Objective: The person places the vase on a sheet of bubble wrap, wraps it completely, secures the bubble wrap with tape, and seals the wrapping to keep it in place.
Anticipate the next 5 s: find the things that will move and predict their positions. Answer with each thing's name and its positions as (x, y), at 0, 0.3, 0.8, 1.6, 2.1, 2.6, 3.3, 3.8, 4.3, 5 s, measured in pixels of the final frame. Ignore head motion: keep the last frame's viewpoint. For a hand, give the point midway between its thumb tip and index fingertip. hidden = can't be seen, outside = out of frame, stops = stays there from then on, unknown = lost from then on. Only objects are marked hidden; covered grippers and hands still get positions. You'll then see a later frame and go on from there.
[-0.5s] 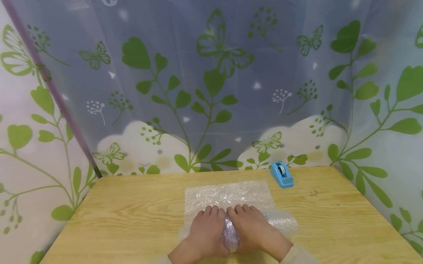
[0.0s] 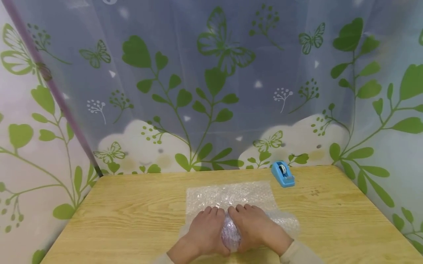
left hand: (224, 230) (226, 235) (228, 234) (228, 231) (229, 230) (231, 233) (228, 224) (227, 227) (226, 218) (225, 227)
right hand: (232, 228) (235, 233) (235, 237) (232, 224) (231, 224) (231, 223) (231, 227) (232, 228) stops

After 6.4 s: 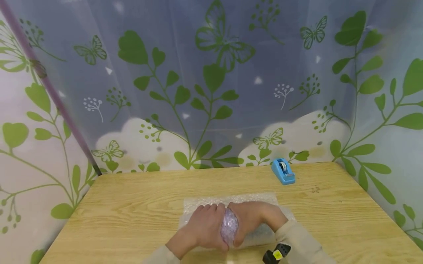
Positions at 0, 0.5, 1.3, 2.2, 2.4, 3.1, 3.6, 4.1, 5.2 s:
left hand: (224, 226) (224, 225) (225, 224) (225, 224) (225, 224) (226, 223) (225, 221) (226, 221) (225, 213)
right hand: (230, 230) (225, 227) (230, 217) (232, 220) (233, 220) (233, 217) stops

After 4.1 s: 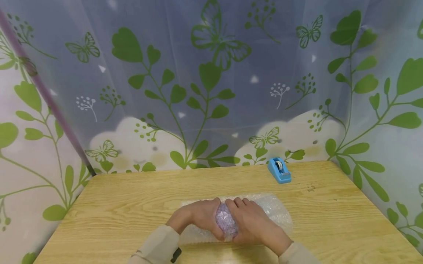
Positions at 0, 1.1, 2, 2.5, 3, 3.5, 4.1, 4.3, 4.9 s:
left hand: (222, 221) (222, 213) (220, 216) (220, 216) (220, 215) (222, 214) (222, 212) stops
right hand: (229, 216) (228, 216) (229, 219) (229, 219) (228, 219) (228, 209) (228, 212) (227, 210) (226, 207)

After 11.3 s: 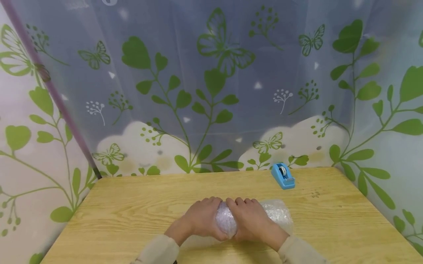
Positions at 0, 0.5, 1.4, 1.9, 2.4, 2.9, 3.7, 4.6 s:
left hand: (226, 216) (227, 219) (228, 226) (226, 222) (227, 220) (227, 220) (227, 218) (231, 221)
right hand: (228, 214) (232, 221) (235, 224) (233, 217) (231, 216) (232, 216) (231, 219) (235, 225)

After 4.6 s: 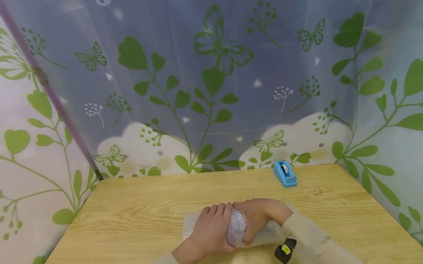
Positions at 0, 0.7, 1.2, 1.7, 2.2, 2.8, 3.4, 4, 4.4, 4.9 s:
purple vase in bubble wrap: (238, 227) (238, 226) (239, 224) (240, 220) (237, 216) (233, 211) stops
left hand: (232, 221) (230, 219) (230, 218) (229, 214) (226, 209) (224, 206) stops
right hand: (236, 225) (236, 223) (233, 216) (236, 212) (234, 209) (231, 205) (231, 205) (257, 173) (284, 165) (286, 175)

